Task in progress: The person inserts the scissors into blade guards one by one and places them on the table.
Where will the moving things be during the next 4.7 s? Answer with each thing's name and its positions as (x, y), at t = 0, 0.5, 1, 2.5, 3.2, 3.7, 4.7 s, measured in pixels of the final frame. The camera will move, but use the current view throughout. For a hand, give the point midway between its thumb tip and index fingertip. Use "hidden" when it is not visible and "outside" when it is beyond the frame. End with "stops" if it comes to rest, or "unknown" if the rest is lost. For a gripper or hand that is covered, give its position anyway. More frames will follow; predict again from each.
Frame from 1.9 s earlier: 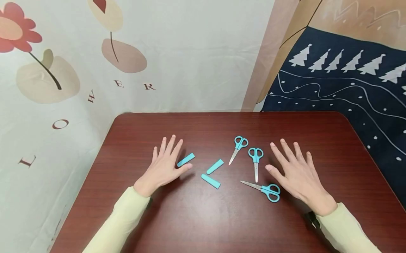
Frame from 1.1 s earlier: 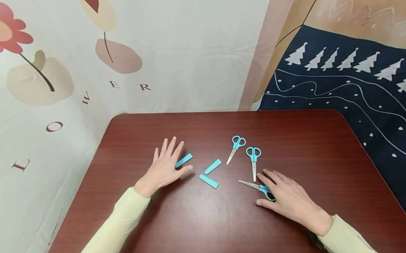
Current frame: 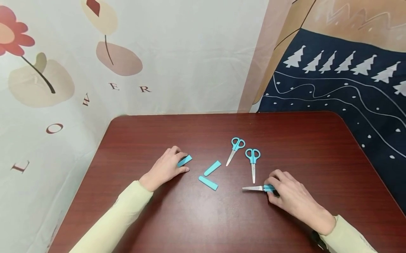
blue-handled scissors: (266, 188) (265, 185) (261, 181) (243, 167) (236, 166) (233, 166) (228, 168)
blue blade guard: (185, 161) (187, 166) (187, 167) (197, 161) (199, 164) (202, 165) (204, 167)
left hand: (182, 163) (183, 168) (182, 169) (196, 163) (198, 165) (201, 167) (203, 169)
right hand: (263, 190) (262, 186) (257, 183) (239, 169) (230, 167) (227, 168) (222, 169)

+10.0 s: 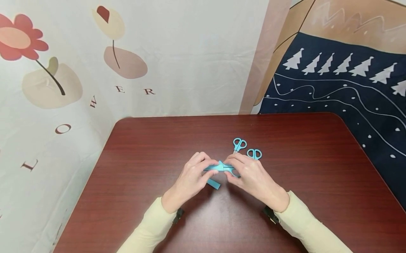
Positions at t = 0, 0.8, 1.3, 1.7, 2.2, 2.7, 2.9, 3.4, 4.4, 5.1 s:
blue-handled scissors: (226, 168) (226, 171) (219, 163) (210, 155) (203, 148) (205, 147) stops
blue blade guard: (213, 168) (214, 171) (206, 164) (197, 156) (191, 148) (195, 148) stops
blue-handled scissors: (254, 157) (254, 157) (254, 157) (254, 157) (254, 157) (254, 157) (254, 157) (254, 157) (254, 157) (255, 165)
left hand: (213, 170) (214, 173) (205, 166) (196, 158) (190, 150) (193, 150) (194, 149) (195, 148) (195, 150) (194, 173)
right hand: (221, 169) (220, 171) (231, 163) (247, 157) (256, 157) (258, 156) (259, 156) (258, 159) (252, 165) (250, 167)

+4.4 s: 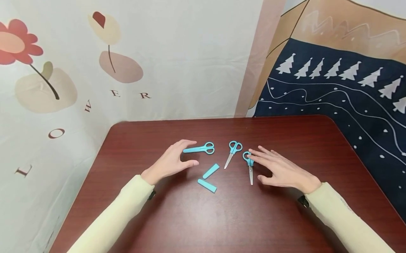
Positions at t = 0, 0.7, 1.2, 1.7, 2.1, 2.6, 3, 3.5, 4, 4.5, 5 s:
blue-handled scissors: (250, 164) (250, 165) (254, 167) (255, 166) (257, 169) (261, 169) (266, 170) (267, 171) (266, 171) (262, 170) (254, 168)
left hand: (191, 153) (190, 176) (192, 179) (193, 180) (195, 182) (203, 192) (208, 194) (204, 192) (202, 195) (200, 196) (200, 193)
right hand: (248, 167) (246, 169) (251, 171) (248, 169) (252, 172) (255, 173) (259, 174) (260, 174) (260, 174) (255, 173) (247, 171)

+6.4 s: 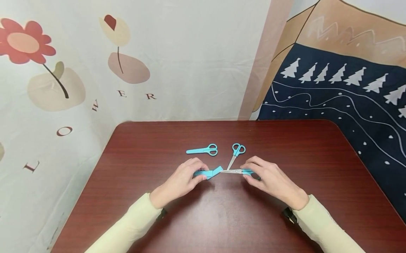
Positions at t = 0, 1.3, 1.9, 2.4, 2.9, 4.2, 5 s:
blue-handled scissors: (246, 172) (238, 174) (236, 175) (234, 174) (233, 174) stops
blue blade guard: (204, 174) (205, 174) (208, 174) (209, 174) (210, 173) stops
left hand: (202, 176) (203, 176) (206, 176) (206, 175) (208, 176) stops
right hand: (238, 175) (230, 177) (227, 177) (226, 177) stops

